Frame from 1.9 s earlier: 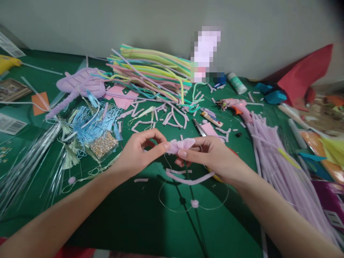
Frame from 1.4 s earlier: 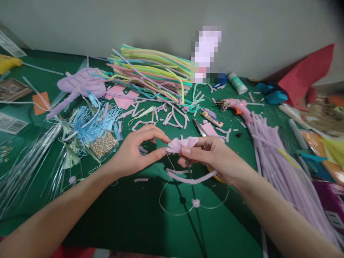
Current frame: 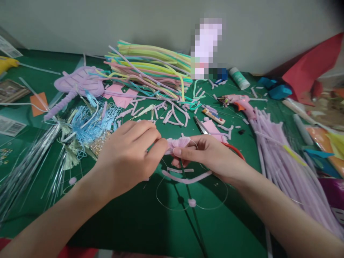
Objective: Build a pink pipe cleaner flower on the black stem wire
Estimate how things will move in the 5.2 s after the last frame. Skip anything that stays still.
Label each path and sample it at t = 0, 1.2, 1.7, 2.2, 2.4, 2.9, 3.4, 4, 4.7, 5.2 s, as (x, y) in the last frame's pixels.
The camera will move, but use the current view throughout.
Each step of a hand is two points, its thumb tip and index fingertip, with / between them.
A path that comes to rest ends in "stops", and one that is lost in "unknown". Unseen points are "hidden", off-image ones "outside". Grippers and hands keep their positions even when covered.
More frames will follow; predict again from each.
black stem wire with pink pipe cleaner flower and wire loops: (187, 181) (190, 175) (189, 177) (188, 177) (188, 175) (189, 173) (197, 163) (197, 171) stops
pink pipe cleaner piece: hidden hidden hidden hidden hidden hidden hidden hidden (183, 105) (217, 126)
left hand: (163, 143)/(158, 150) (165, 142)/(162, 138) (164, 142)/(163, 141) (161, 139)/(162, 140) (161, 137)/(162, 139) (170, 137)/(167, 149) (172, 139)/(182, 136) (178, 150)/(175, 135) (168, 143)/(171, 144) (170, 143)/(171, 141)
right hand: (171, 156)/(174, 160) (177, 144)/(180, 154) (177, 146)/(179, 155) (176, 145)/(176, 154) (176, 144)/(176, 154) (176, 155)/(185, 154) (181, 148)/(184, 147) (191, 151)/(177, 140) (183, 107)/(182, 109) (232, 132)/(232, 142)

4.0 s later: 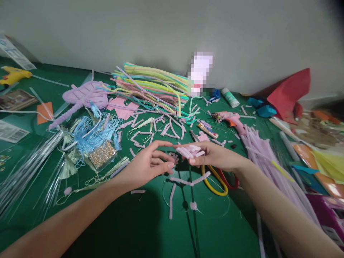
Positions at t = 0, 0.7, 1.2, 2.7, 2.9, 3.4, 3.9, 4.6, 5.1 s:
black stem wire with pink pipe cleaner flower and wire loops: (191, 183) (193, 183) (193, 183) (193, 183) (192, 175) (193, 178) (187, 180) (183, 178) (183, 178)
pink pipe cleaner piece: hidden (180, 120) (210, 142) (200, 166) (202, 164) (197, 164) (201, 168) (193, 166) (192, 161)
left hand: (174, 162)/(173, 148) (165, 155)/(168, 156) (167, 155)/(168, 153) (178, 161)/(177, 164) (178, 157)/(177, 157) (183, 160)/(185, 154) (177, 159)/(178, 158) (173, 155)/(171, 155) (174, 152)/(173, 151)
right hand: (186, 164)/(174, 152) (180, 121)/(180, 123) (222, 148)/(223, 156) (210, 167)/(214, 170) (211, 168)/(213, 170) (204, 158)/(202, 151) (191, 156)/(182, 151) (208, 173)/(202, 173) (202, 164)/(204, 161)

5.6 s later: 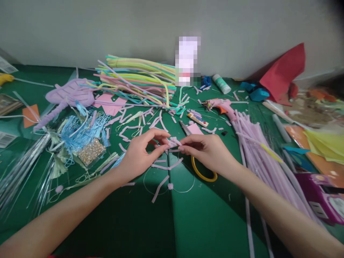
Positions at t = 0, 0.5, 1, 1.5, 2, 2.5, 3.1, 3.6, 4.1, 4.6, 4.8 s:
black stem wire with pink pipe cleaner flower and wire loops: (169, 168) (169, 168) (169, 168) (169, 168) (165, 164) (166, 164) (167, 163) (166, 162) (165, 159) (164, 156) (164, 156)
pink pipe cleaner piece: (175, 143) (170, 143) (170, 149) (169, 149) (168, 146) (165, 150) (167, 145) (167, 143) (163, 142) (163, 137) (162, 141)
left hand: (169, 145)/(170, 137) (172, 146)/(168, 135) (164, 146)/(165, 147) (157, 149)/(163, 152) (149, 147)/(156, 144) (163, 149)/(159, 149) (161, 143)/(161, 145) (156, 140)/(157, 145) (147, 140)/(148, 138) (159, 143)/(155, 146) (159, 141)/(154, 145)
right hand: (180, 148)/(177, 148) (176, 148)/(173, 148) (180, 146)/(180, 149) (178, 143)/(180, 145) (184, 145)/(183, 140) (169, 149)/(166, 145) (172, 146)/(173, 147) (176, 141)/(176, 145) (181, 139)/(179, 141) (170, 145)/(171, 141) (168, 149)/(169, 143)

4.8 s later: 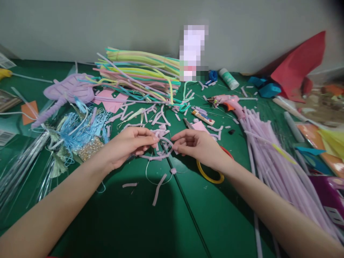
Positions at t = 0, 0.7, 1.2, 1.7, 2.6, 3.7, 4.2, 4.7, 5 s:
black stem wire with pink pipe cleaner flower and wire loops: (167, 156) (164, 147) (166, 152) (165, 153) (166, 165) (167, 153) (168, 155) (167, 153) (174, 153)
pink pipe cleaner piece: (166, 140) (162, 130) (156, 126) (157, 127) (164, 133) (170, 131) (171, 132) (172, 133) (177, 134)
left hand: (162, 140)/(157, 144) (164, 144)/(161, 139) (174, 149)/(162, 137) (173, 153)/(160, 140) (173, 162)/(171, 148) (172, 149)/(166, 132) (173, 152)/(170, 142) (173, 150)/(168, 144) (166, 133)/(170, 140)
right hand: (172, 149)/(172, 142) (172, 143)/(172, 135) (171, 137)/(169, 130) (175, 137)/(176, 125) (159, 148)/(164, 145) (192, 141)/(190, 137) (185, 157)/(182, 156) (198, 130)/(197, 126) (176, 138)/(173, 142)

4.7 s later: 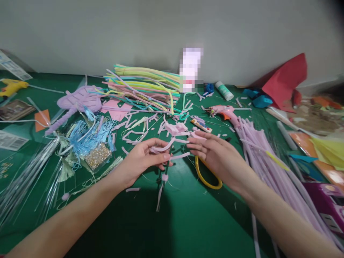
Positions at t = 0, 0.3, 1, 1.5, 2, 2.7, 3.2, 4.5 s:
black stem wire with pink pipe cleaner flower and wire loops: (169, 158) (176, 158) (178, 172) (161, 165) (161, 166) (163, 167) (163, 171) (163, 173)
pink pipe cleaner piece: (173, 140) (178, 142) (173, 148) (165, 150) (160, 150) (160, 149) (159, 150) (159, 153)
left hand: (174, 156)/(170, 150) (168, 141)/(172, 146) (160, 136)/(152, 146) (154, 144)/(151, 143) (154, 147)/(154, 150) (159, 151)/(148, 138) (159, 149)/(156, 141) (153, 154)/(152, 147)
right hand: (197, 138)/(196, 134) (177, 145)/(174, 149) (176, 154)/(176, 153) (175, 149)/(177, 148) (166, 148)/(164, 152) (164, 149)/(164, 149) (165, 152)/(166, 152) (171, 157)/(170, 159)

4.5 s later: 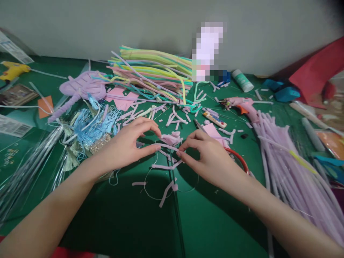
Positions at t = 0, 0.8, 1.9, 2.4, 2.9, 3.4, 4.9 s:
black stem wire with pink pipe cleaner flower and wire loops: (172, 168) (173, 172) (175, 175) (178, 173) (175, 172) (176, 171) (178, 169)
pink pipe cleaner piece: (168, 146) (168, 150) (167, 159) (172, 157) (174, 152) (174, 150) (179, 161)
left hand: (162, 147)/(161, 139) (162, 145)/(160, 149) (165, 161)/(165, 157) (168, 160)/(167, 157) (164, 142)/(160, 146) (165, 153)/(159, 152) (179, 160)/(182, 159)
right hand: (181, 151)/(179, 154) (173, 155)/(176, 162) (176, 154)/(173, 154) (186, 149)/(180, 145) (187, 156)/(186, 155) (189, 153)/(184, 150) (185, 162)/(187, 166)

